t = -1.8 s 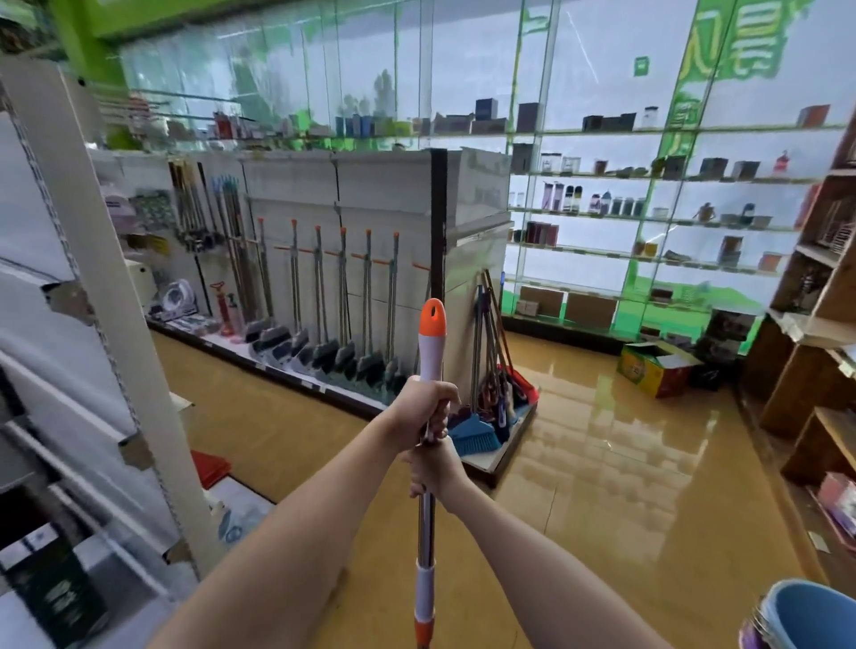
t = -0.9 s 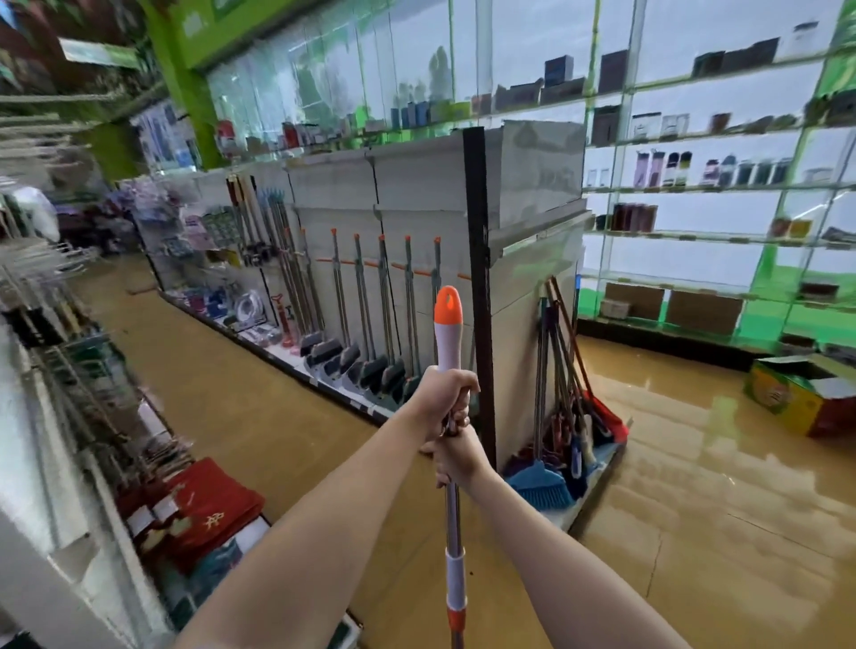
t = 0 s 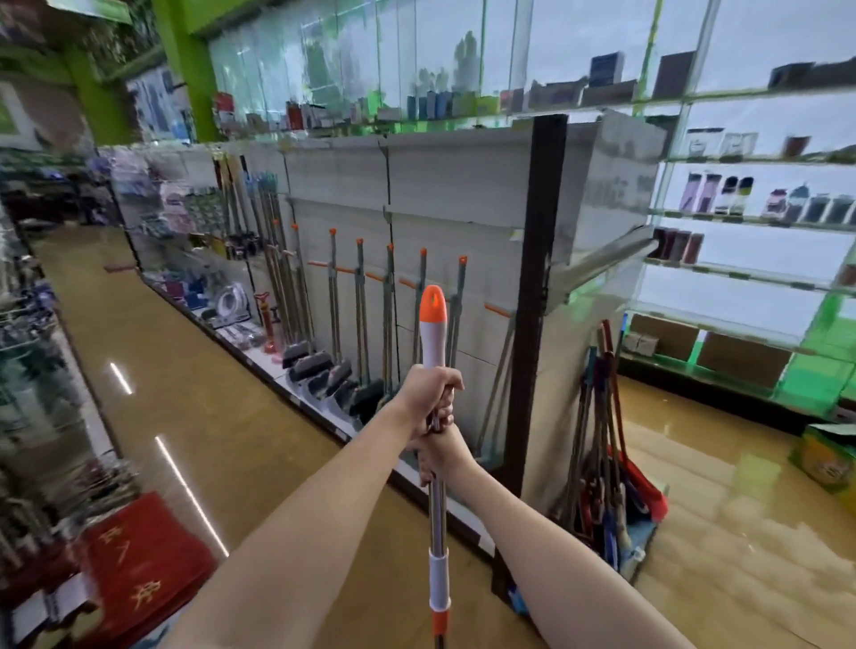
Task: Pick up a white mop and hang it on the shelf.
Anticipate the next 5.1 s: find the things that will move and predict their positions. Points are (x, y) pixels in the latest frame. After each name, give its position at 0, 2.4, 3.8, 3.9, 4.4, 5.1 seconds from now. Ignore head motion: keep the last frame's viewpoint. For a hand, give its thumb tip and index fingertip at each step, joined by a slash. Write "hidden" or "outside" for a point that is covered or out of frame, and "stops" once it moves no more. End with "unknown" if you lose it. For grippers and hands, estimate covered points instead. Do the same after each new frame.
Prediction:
white mop with orange-tipped handle: (437, 506) (156, 370) (18, 310) (22, 306) (38, 293) (24, 293)
left hand: (458, 392)/(439, 389) (89, 318)/(93, 316) outside outside outside outside
right hand: (412, 439)/(416, 437) (97, 370)/(98, 360) outside outside outside outside

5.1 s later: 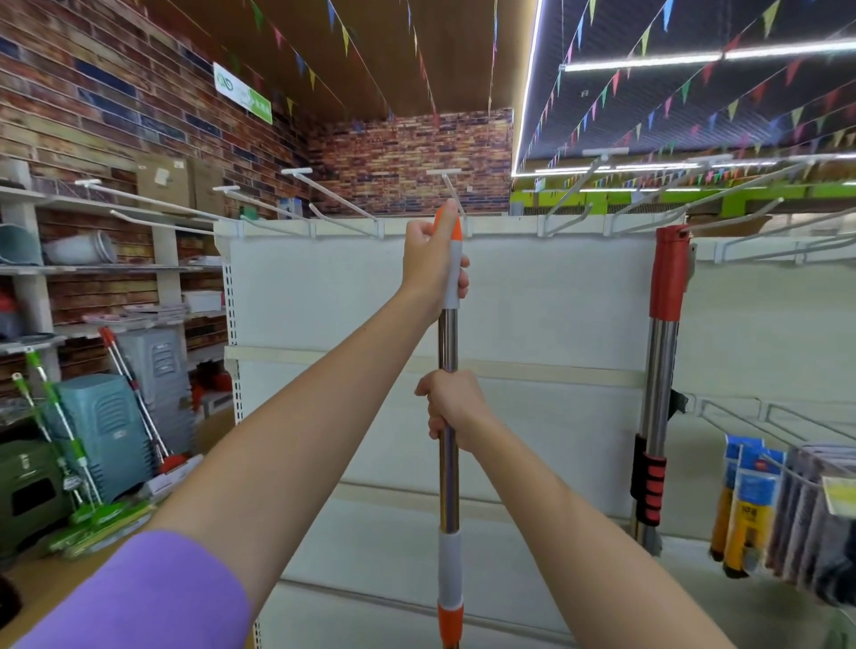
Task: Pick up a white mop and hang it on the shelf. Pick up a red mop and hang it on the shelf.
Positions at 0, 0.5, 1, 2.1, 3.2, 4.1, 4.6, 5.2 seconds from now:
white mop with orange-tipped handle: (449, 468) (458, 454) (444, 453) (454, 416) (456, 404) (451, 408) (441, 395) hidden
left hand: (454, 201)/(444, 236) (450, 199)/(464, 226) (456, 212)/(461, 226) (463, 275)/(449, 275) (470, 271)/(455, 279) (427, 323)/(416, 325) (179, 369)/(179, 377) outside
right hand: (424, 396)/(426, 393) (433, 385)/(432, 382) (425, 393)/(425, 393) (448, 365)/(458, 393) (449, 349)/(457, 379) (447, 354)/(455, 382) (303, 397)/(308, 401) outside

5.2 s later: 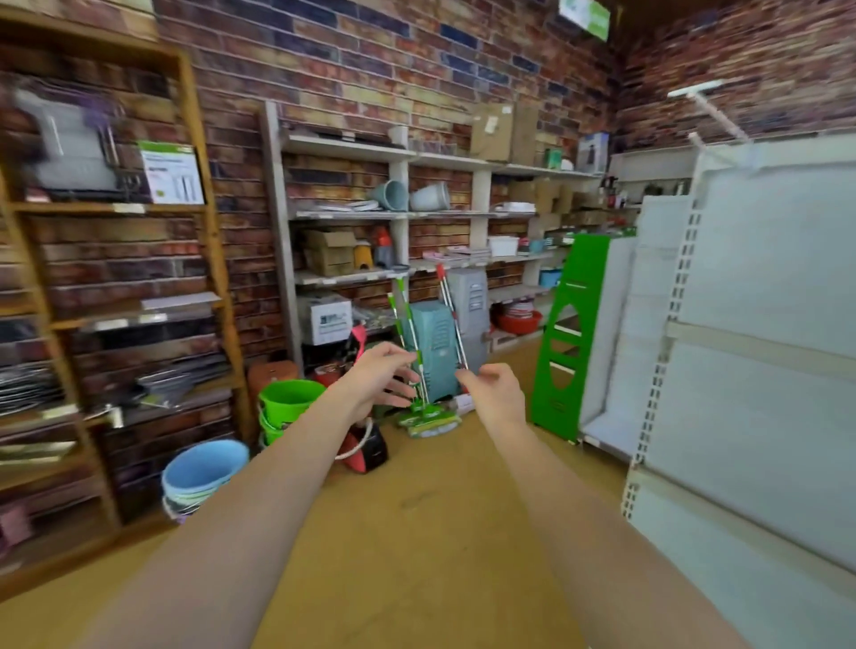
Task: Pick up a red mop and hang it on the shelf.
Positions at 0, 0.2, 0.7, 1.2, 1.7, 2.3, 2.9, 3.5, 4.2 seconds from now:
left hand: (418, 356)/(413, 361) (395, 356)/(393, 361) (415, 349)/(409, 350) (409, 328)/(405, 329) (395, 306)/(393, 309) (414, 302)/(411, 305) (448, 290)/(444, 292) (472, 288)/(469, 290) (477, 277)/(476, 280)
right hand: (461, 371)/(480, 371) (431, 376)/(455, 371) (430, 354)/(448, 349) (425, 340)/(439, 338) (407, 316)/(420, 317) (425, 310)/(436, 310) (457, 297)/(469, 299) (473, 296)/(486, 299) (477, 291)/(488, 288)

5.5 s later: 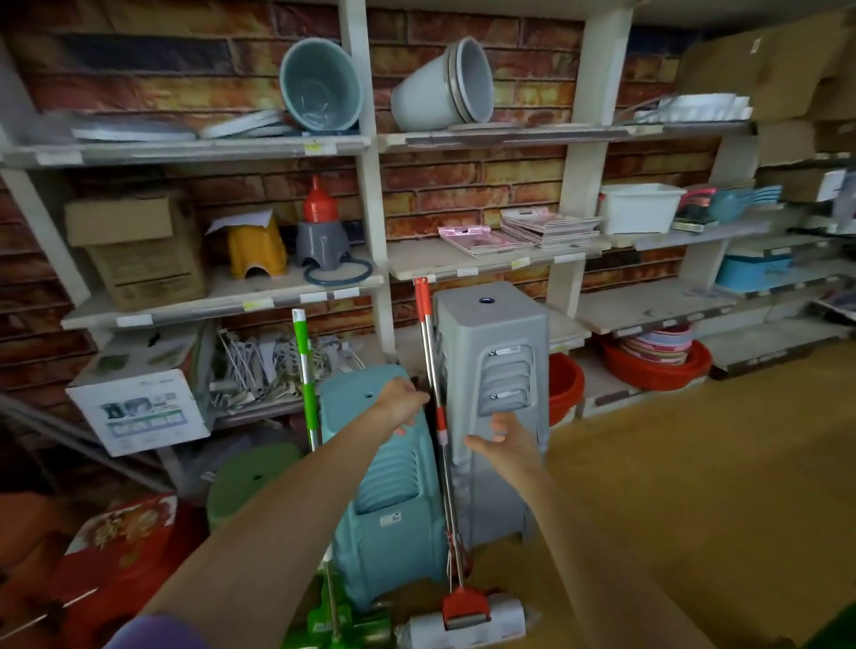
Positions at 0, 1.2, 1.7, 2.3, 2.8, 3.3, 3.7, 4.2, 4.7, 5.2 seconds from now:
red-handled sponge mop: (443, 442) (443, 442) (443, 442) (430, 421) (424, 441) (439, 451) (452, 464) (454, 470) (456, 456) (443, 493)
left hand: (426, 395)/(419, 398) (405, 348)/(403, 349) (421, 334)/(417, 337) (439, 317)/(429, 315) (425, 324)/(422, 323) (444, 335)/(435, 336) (456, 347)/(445, 348) (459, 354)/(451, 356) (470, 336)/(465, 334) (459, 357)/(457, 354)
right hand: (464, 436)/(491, 418) (427, 374)/(440, 364) (427, 359)/(436, 347) (421, 347)/(433, 329) (414, 370)/(422, 367) (419, 383)/(429, 380) (428, 395)/(436, 393) (432, 401)/(440, 402) (445, 388)/(453, 387) (434, 417)/(448, 412)

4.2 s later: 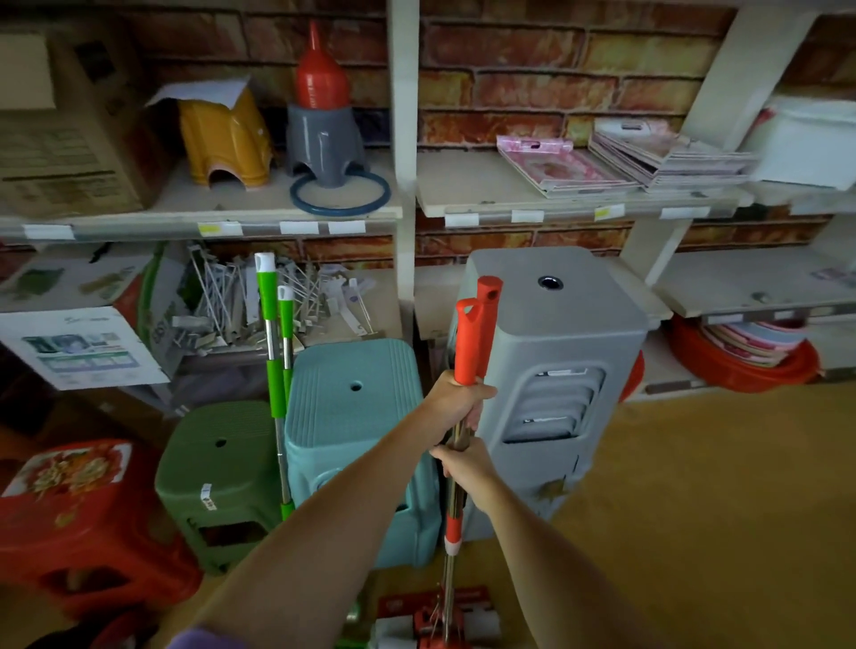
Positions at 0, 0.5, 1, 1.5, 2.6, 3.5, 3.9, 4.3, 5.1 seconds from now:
red-handled sponge mop: (455, 506) (467, 502) (444, 565) outside outside hidden hidden hidden hidden
left hand: (490, 397)/(474, 408) (514, 381)/(507, 386) (488, 434)/(483, 448) (319, 540)/(278, 593) unknown
right hand: (434, 454)/(446, 458) (456, 451)/(470, 452) (427, 511)/(452, 512) outside unknown

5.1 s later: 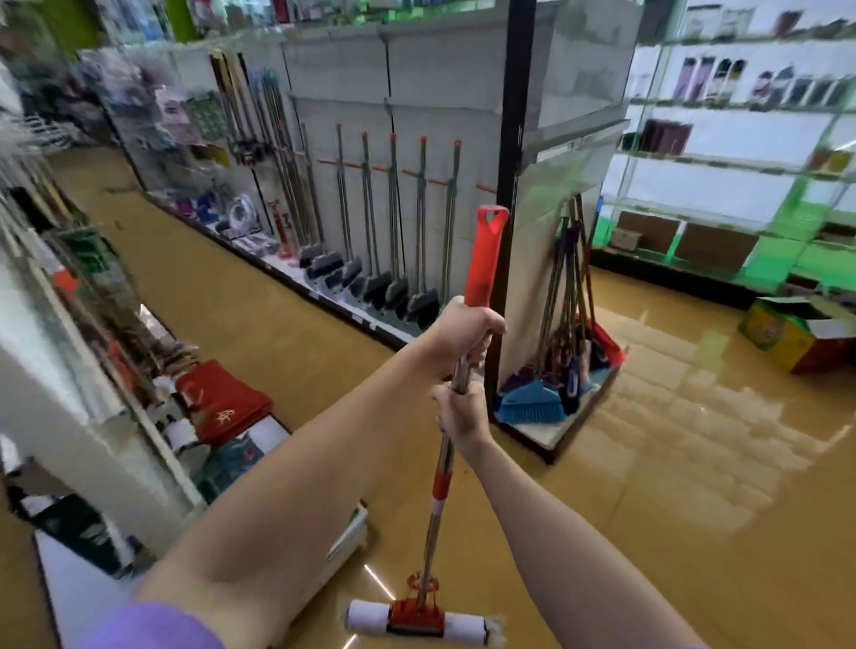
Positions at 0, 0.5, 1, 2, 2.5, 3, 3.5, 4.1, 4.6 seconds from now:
red-handled sponge mop: (444, 466) (424, 334) (367, 257) (319, 209) (298, 200) (256, 199) (228, 187) (203, 174) (194, 153)
left hand: (500, 335)/(487, 328) (461, 234)/(452, 229) (387, 178)/(377, 174) (312, 155)/(308, 150) (280, 147)/(278, 145) (228, 153)/(224, 150) (179, 144)/(182, 141) (132, 115)/(142, 116) (110, 42)/(120, 68)
right hand: (433, 398)/(444, 397) (416, 297)/(423, 299) (364, 236)/(364, 229) (298, 198)/(301, 199) (272, 194)/(281, 185) (228, 198)/(235, 189) (192, 182)/(202, 183) (170, 170)/(168, 163) (159, 155)/(155, 143)

